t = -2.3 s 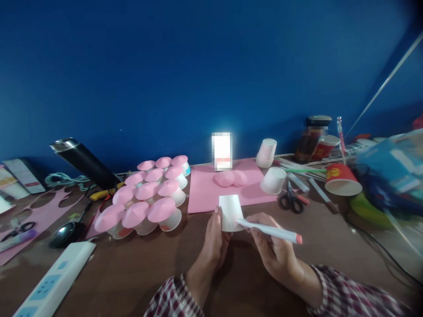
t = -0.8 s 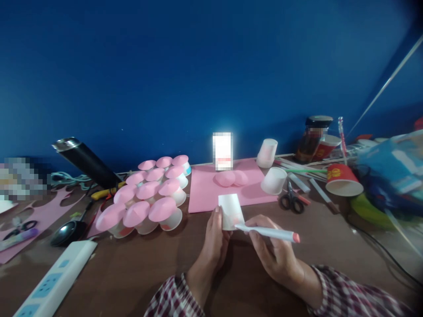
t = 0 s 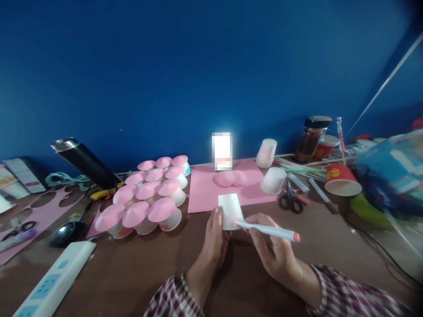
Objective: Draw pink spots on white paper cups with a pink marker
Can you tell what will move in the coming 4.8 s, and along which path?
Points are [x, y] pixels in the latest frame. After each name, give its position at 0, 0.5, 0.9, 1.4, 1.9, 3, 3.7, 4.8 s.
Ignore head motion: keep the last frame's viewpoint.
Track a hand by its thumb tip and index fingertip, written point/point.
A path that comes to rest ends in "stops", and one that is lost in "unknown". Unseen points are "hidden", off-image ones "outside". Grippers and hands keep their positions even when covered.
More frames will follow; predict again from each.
pink marker with white barrel: [268, 230] [267, 230] [267, 229] [264, 229] [266, 228] [266, 223] [266, 221] [264, 215]
right hand: [253, 229]/[247, 225] [253, 229]/[247, 227] [253, 229]/[246, 227] [251, 231]/[245, 226] [253, 228]/[246, 226] [253, 224]/[247, 223] [253, 221]/[247, 221] [254, 215]/[249, 217]

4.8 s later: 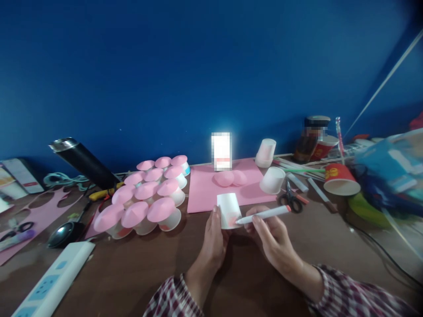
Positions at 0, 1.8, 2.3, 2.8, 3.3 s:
pink marker with white barrel: [264, 215] [262, 220] [264, 218] [267, 220] [264, 224]
right hand: [253, 215]/[248, 217] [248, 222]/[245, 224] [250, 220]/[246, 222] [252, 221]/[247, 220] [249, 225]/[243, 223]

